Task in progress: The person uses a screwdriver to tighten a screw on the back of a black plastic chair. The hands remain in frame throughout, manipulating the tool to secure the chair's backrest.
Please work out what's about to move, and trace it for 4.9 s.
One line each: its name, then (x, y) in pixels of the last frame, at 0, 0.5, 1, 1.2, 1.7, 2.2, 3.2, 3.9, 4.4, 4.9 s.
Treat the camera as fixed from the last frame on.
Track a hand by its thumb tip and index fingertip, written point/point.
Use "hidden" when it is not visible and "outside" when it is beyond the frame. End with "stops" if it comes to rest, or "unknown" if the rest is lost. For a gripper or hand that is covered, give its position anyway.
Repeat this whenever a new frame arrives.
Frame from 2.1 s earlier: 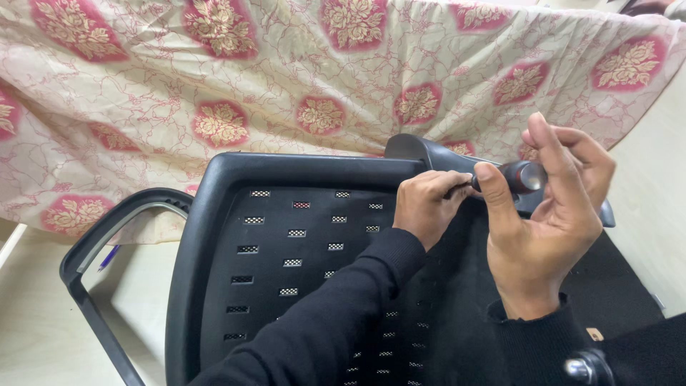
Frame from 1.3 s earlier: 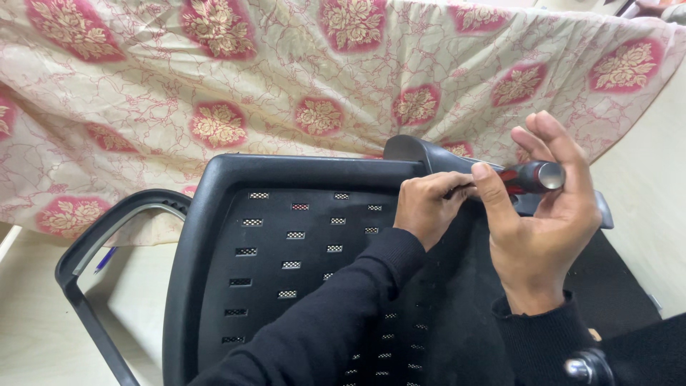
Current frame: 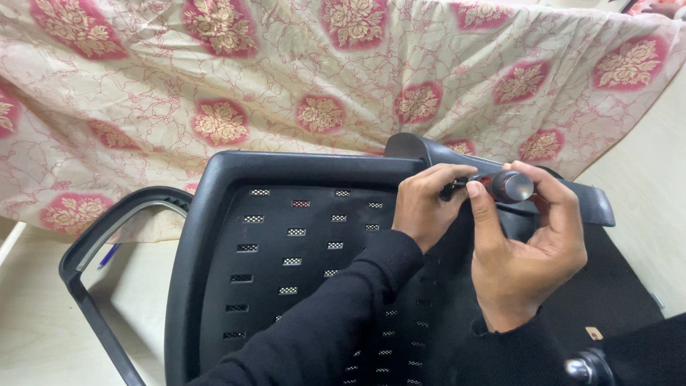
red and black screwdriver: (491, 186) (512, 189) (516, 182) (517, 201) (520, 190) (517, 181) (583, 202) (529, 181) (521, 176) (532, 167)
left hand: (468, 189)/(472, 170) (478, 189)/(461, 185) (483, 187)/(487, 173) (480, 196)/(473, 188) (481, 194)/(487, 174) (483, 189)/(466, 182) (464, 194)/(454, 183) (471, 184)/(470, 176) (465, 182)/(469, 176) (471, 180)/(472, 171)
right hand: (472, 183)/(517, 172) (481, 176)/(543, 160) (486, 174)/(548, 134) (489, 170)/(565, 137) (487, 166)/(530, 148) (488, 171)/(536, 144) (571, 174)/(610, 166) (499, 170)/(526, 160) (486, 163)/(514, 150) (505, 166)/(591, 140)

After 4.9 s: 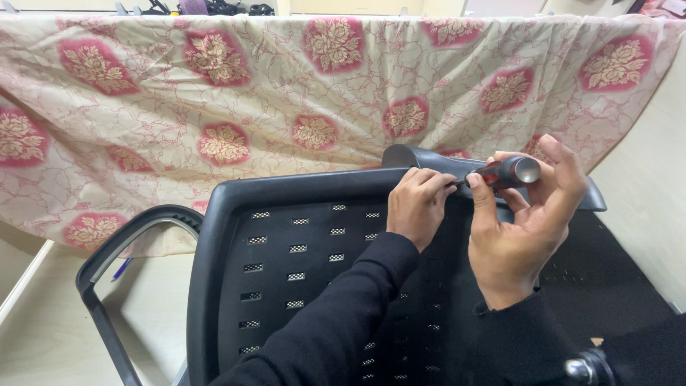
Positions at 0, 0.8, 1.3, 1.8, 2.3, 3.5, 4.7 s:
red and black screwdriver: (492, 176) (497, 182) (495, 186) (493, 185) (493, 192) (487, 191) (483, 195)
left hand: (453, 187)/(452, 179) (453, 190)/(454, 182) (455, 188)/(449, 185) (455, 189)/(446, 179) (454, 190)/(431, 175) (448, 189)/(438, 185) (451, 192)/(442, 182)
right hand: (469, 175)/(540, 150) (477, 182)/(528, 158) (475, 179)/(506, 168) (503, 179)/(521, 161) (510, 188)/(553, 188) (499, 185)/(538, 184) (483, 198)/(527, 189)

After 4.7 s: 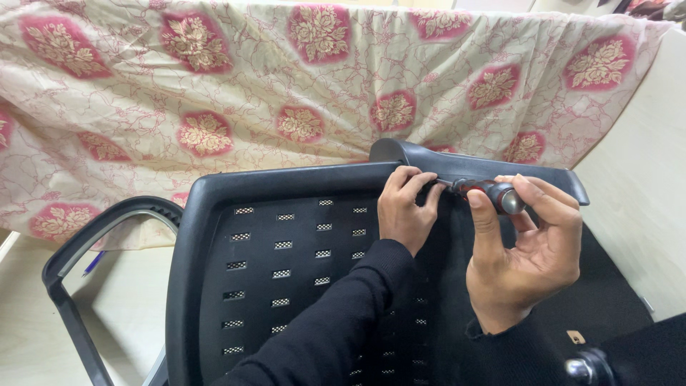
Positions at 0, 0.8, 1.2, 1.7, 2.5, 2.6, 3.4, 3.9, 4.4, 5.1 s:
red and black screwdriver: (474, 190) (478, 187) (479, 187) (479, 183) (468, 176) (469, 176) (477, 174) (473, 173) (475, 168) (475, 167)
left hand: (441, 185)/(433, 175) (445, 186)/(435, 167) (443, 185)/(437, 176) (450, 185)/(453, 163) (440, 182)/(447, 167) (441, 181)/(446, 168) (443, 181)/(443, 171) (444, 181)/(443, 170) (440, 180)/(439, 168) (439, 181)/(437, 172)
right hand: (473, 192)/(518, 184) (487, 186)/(526, 162) (484, 188)/(526, 165) (487, 182)/(519, 159) (472, 178)/(508, 147) (478, 176)/(515, 159) (493, 167)/(514, 162) (493, 171)/(525, 159) (490, 164)/(510, 159) (498, 161)/(518, 152)

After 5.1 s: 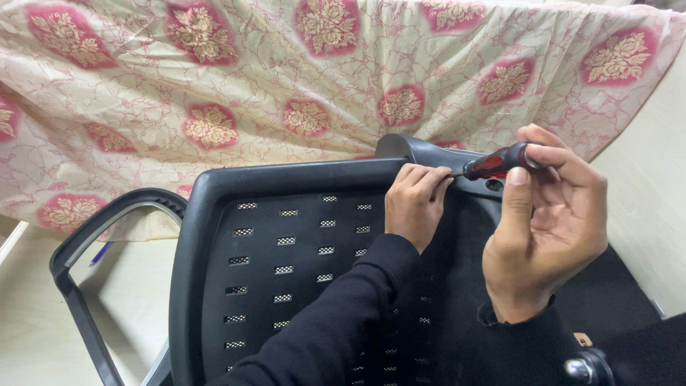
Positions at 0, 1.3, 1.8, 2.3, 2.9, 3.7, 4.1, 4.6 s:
right hand: (515, 161)/(536, 151) (495, 160)/(512, 149) (512, 155)/(535, 144) (515, 160)/(525, 142) (527, 152)/(536, 139) (486, 161)/(516, 155) (530, 157)/(562, 149) (502, 167)/(529, 156)

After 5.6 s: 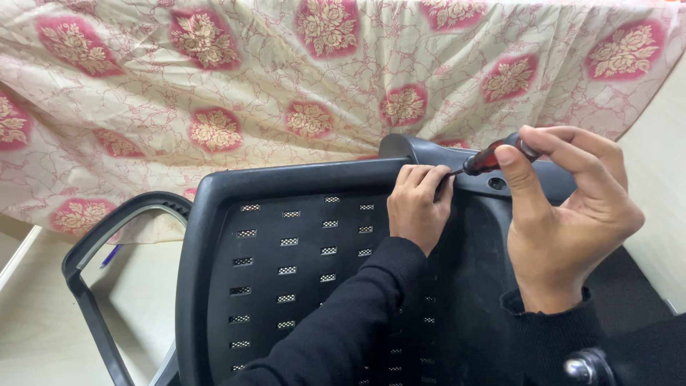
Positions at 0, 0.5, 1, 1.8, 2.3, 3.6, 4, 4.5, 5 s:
right hand: (500, 145)/(531, 130) (512, 148)/(549, 146) (500, 149)/(535, 147) (500, 145)/(520, 139) (490, 153)/(527, 153) (511, 146)/(524, 140) (503, 150)/(540, 153) (503, 153)/(529, 143) (505, 157)/(521, 141)

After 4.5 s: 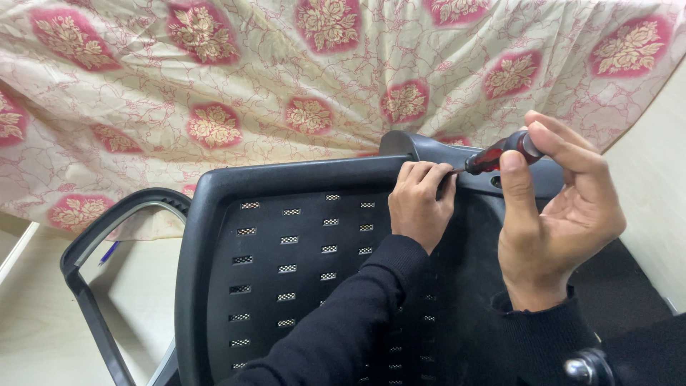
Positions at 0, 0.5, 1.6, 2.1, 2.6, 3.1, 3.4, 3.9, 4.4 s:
red and black screwdriver: (490, 159) (490, 160) (490, 157) (483, 162) (485, 161) (487, 160) (478, 166) (490, 163) (494, 162)
right hand: (509, 149)/(536, 139) (510, 153)/(528, 137) (511, 151)/(524, 130) (494, 154)/(514, 142) (495, 154)/(532, 142) (504, 156)/(520, 129) (483, 158)/(517, 136) (502, 163)/(523, 134) (508, 157)/(556, 122)

